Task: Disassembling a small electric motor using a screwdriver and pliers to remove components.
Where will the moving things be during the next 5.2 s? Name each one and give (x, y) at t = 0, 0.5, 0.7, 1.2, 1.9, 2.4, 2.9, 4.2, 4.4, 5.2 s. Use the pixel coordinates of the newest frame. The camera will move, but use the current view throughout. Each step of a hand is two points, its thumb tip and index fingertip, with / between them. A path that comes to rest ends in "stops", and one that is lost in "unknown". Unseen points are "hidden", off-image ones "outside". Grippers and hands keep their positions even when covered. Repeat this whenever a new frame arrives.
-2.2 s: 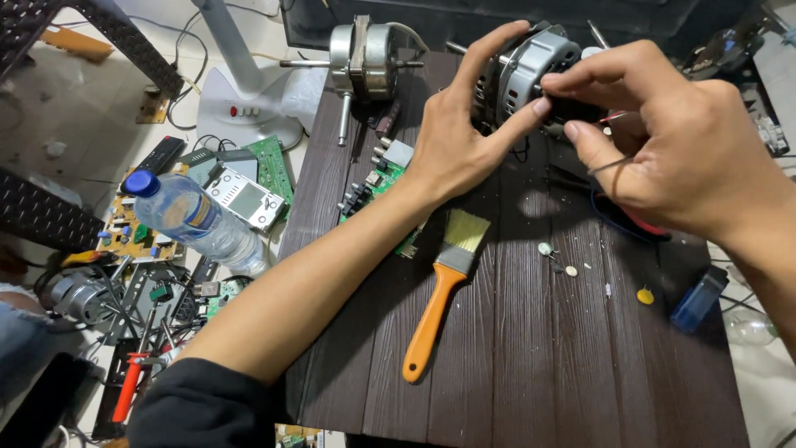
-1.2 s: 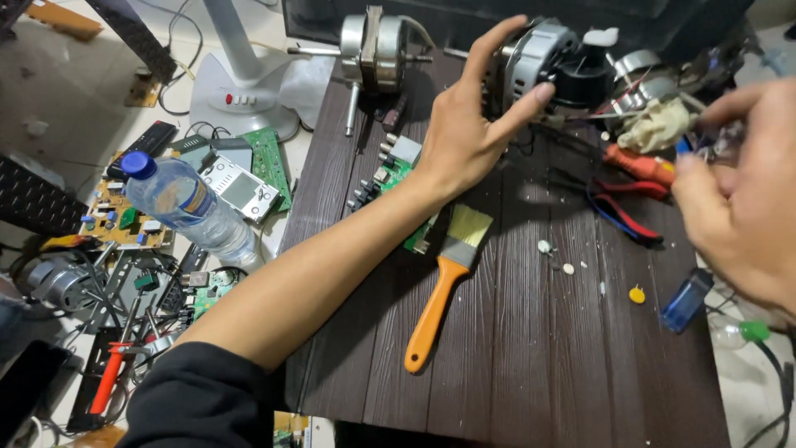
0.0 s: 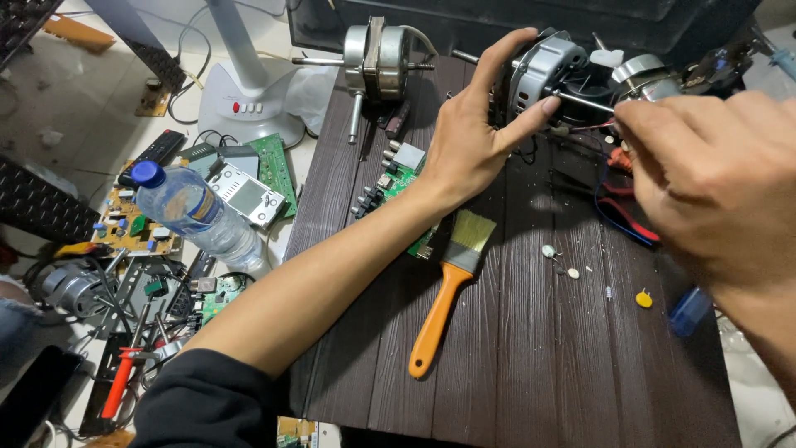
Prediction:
silver fan motor with black gearbox: (545, 77) (544, 77) (541, 74) (543, 70) (558, 83) (564, 70) (584, 59) (561, 70) (562, 73) (561, 83)
screwdriver with translucent red handle: (622, 113) (690, 110) (677, 98) (650, 131) (661, 147) (672, 147) (693, 134) (664, 161) (671, 155) (656, 168)
left hand: (553, 108)/(530, 31) (552, 103)/(529, 31) (547, 98)/(522, 31) (555, 103)/(525, 30) (564, 115)/(543, 39) (568, 108)/(549, 26) (594, 99)/(568, 9) (574, 135)/(535, 33) (576, 138)/(539, 32) (576, 148)/(537, 38)
right hand: (638, 125)/(634, 108) (684, 117)/(697, 86) (684, 69)/(716, 87) (672, 117)/(679, 165) (683, 136)/(702, 158) (703, 144)/(696, 128) (705, 143)/(729, 132) (680, 190)/(734, 145) (702, 150)/(724, 177) (656, 163)/(675, 150)

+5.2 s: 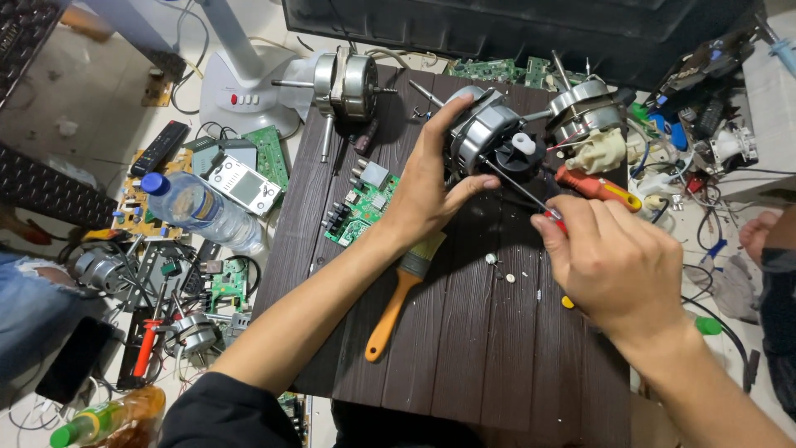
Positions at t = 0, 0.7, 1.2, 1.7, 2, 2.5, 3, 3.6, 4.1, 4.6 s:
silver fan motor with black gearbox: (485, 134) (494, 140) (497, 141) (493, 138) (492, 134) (499, 136) (467, 116) (461, 116) stops
screwdriver with translucent red handle: (550, 213) (534, 204) (527, 200) (520, 192) (525, 183) (522, 184) (551, 196) (536, 162) (533, 160) (525, 153)
left hand: (500, 185)/(463, 100) (490, 183)/(479, 110) (491, 179)/(481, 105) (490, 176)/(477, 103) (497, 174)/(475, 96) (494, 180)/(482, 106) (494, 155)/(436, 75) (479, 153)/(427, 80) (478, 153)/(425, 80) (487, 157)/(431, 81)
right hand: (551, 208)/(564, 200) (551, 206)/(548, 204) (532, 204)/(546, 211) (530, 198)/(535, 238) (536, 185)/(552, 199) (538, 192)/(544, 232) (556, 202)/(556, 191) (541, 160)/(544, 161) stops

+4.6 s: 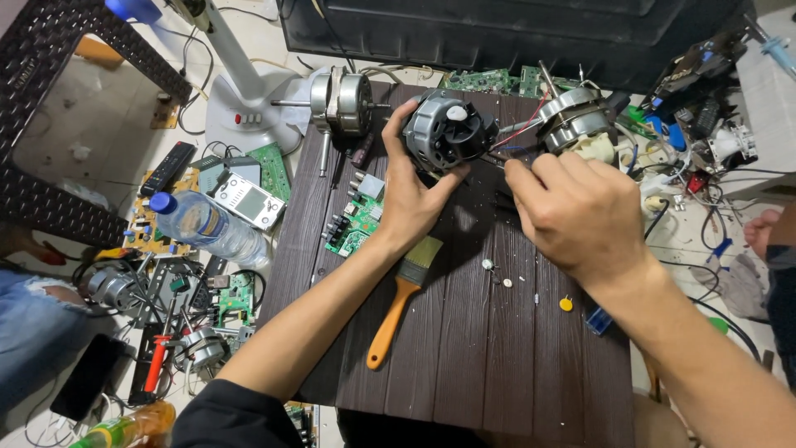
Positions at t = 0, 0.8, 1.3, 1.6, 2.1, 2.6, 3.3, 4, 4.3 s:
silver fan motor with black gearbox: (444, 131) (447, 138) (459, 144) (453, 144) (474, 154) (461, 151) (472, 157) stops
screwdriver with translucent red handle: (506, 164) (504, 177) (518, 182) (513, 173) (527, 192) (587, 202) (561, 192) (554, 188) (545, 188)
left hand: (472, 169)/(413, 100) (464, 171)/(423, 106) (475, 180)/(435, 114) (472, 175)/(426, 114) (479, 185)/(452, 120) (464, 189)/(436, 125) (470, 195)/(451, 133) (473, 203)/(453, 123) (471, 202)/(459, 130)
right hand: (518, 166)/(525, 172) (515, 183)/(535, 191) (534, 185)/(537, 190) (526, 189)/(532, 199) (522, 209)/(533, 221) (591, 207)/(595, 182) (566, 194)/(563, 180) (567, 194)/(562, 178) (561, 195)/(560, 186)

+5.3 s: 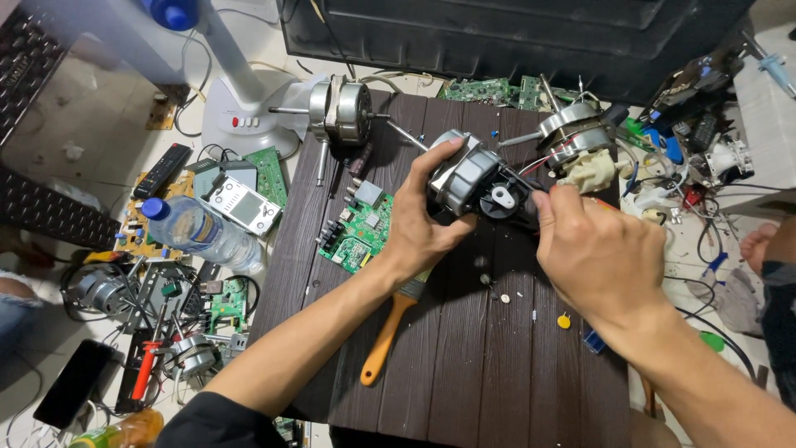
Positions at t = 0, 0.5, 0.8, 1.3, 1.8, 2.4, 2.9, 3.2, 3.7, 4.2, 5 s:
silver fan motor with black gearbox: (468, 175) (476, 181) (477, 179) (480, 184) (463, 184) (468, 185) (466, 186) (464, 185) (463, 182) (459, 183) (486, 194)
screwdriver with translucent red handle: (535, 190) (548, 200) (539, 192) (556, 201) (554, 326) (563, 333) (549, 349) (541, 347) (545, 343) stops
left hand: (473, 218)/(457, 144) (471, 224)/(468, 153) (471, 225)/(468, 151) (472, 227)/(472, 155) (482, 222)/(441, 144) (485, 213)/(451, 141) (481, 215)/(451, 148) (480, 219)/(448, 152) (484, 214)/(434, 139) (488, 210)/(431, 137) (488, 235)/(465, 166)
right hand: (549, 191)/(567, 218) (564, 200)/(570, 209) (553, 197)/(565, 219) (562, 214)/(567, 221) (543, 320)/(558, 324) (551, 317)/(560, 330) (537, 337)/(537, 333) (532, 336)/(533, 334) (540, 334)/(539, 333) stops

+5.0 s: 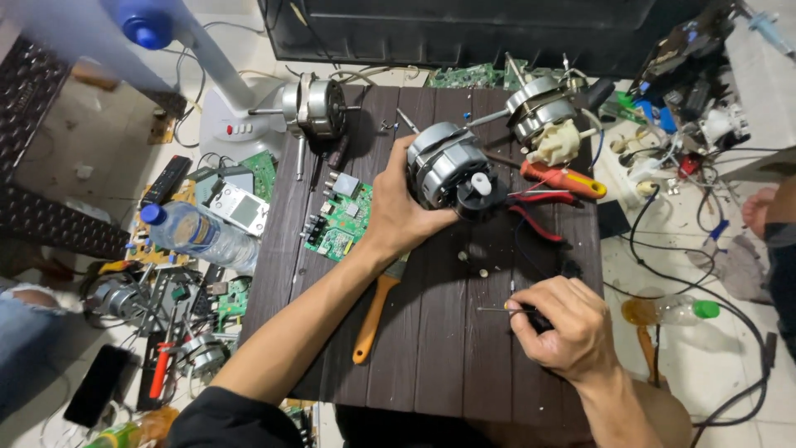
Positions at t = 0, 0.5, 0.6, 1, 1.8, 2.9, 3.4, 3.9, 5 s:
silver fan motor with black gearbox: (450, 168) (450, 163) (445, 162) (441, 157) (442, 158) (444, 158) (454, 160) (450, 159) (429, 153)
screwdriver with translucent red handle: (522, 311) (527, 271) (513, 264) (490, 218) (494, 217) (486, 214) (487, 212) (534, 244) (498, 210)
left hand: (457, 209)/(428, 142) (461, 204)/(420, 130) (461, 203)/(415, 125) (465, 194)/(411, 121) (458, 201)/(410, 123) (461, 200)/(411, 122) (467, 200)/(417, 129) (475, 207)/(420, 121) (467, 183)/(400, 121)
right hand: (515, 305)/(518, 302) (525, 276)/(525, 262) (517, 262)/(512, 249) (487, 218)/(489, 212) (501, 219)/(498, 204) (502, 224)/(493, 203) (500, 217)/(500, 223) (534, 255)/(533, 240) (502, 212)/(496, 207)

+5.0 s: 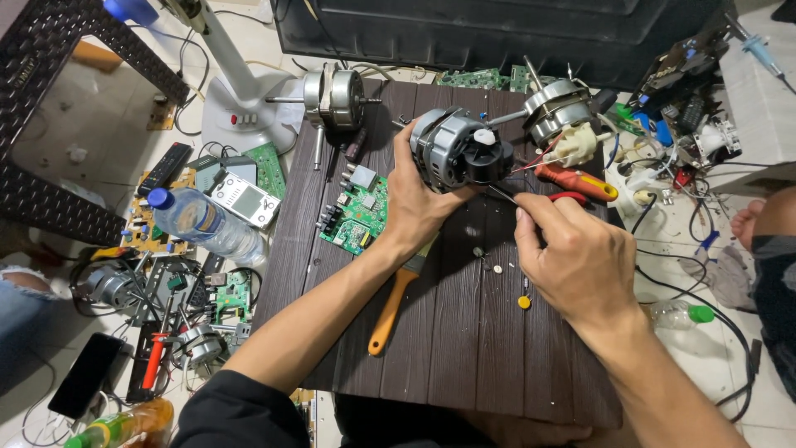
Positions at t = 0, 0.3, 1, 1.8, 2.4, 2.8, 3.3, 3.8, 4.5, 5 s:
silver fan motor with black gearbox: (454, 149) (455, 150) (469, 156) (466, 162) (474, 183) (474, 184) (474, 186) (476, 185) (486, 190) (483, 176)
screwdriver with translucent red handle: (522, 208) (518, 205) (526, 201) (570, 220) (563, 247) (560, 248) (559, 251) (550, 231) (556, 224) (592, 270)
left hand: (490, 180)/(426, 116) (490, 181)/(428, 118) (485, 191)/(437, 126) (483, 203)/(446, 125) (483, 220)/(455, 162) (485, 219)/(450, 167) (486, 220)/(450, 169) (485, 219)/(451, 163) (478, 235)/(479, 146) (495, 217)/(478, 130)
right hand: (527, 209)/(520, 205) (524, 206)/(521, 207) (527, 216)/(534, 212) (561, 222)/(559, 209) (561, 242)/(557, 229) (558, 245)/(555, 232) (556, 245)/(556, 233) (561, 240)/(556, 224) (565, 233)/(556, 233) (575, 260)/(574, 256)

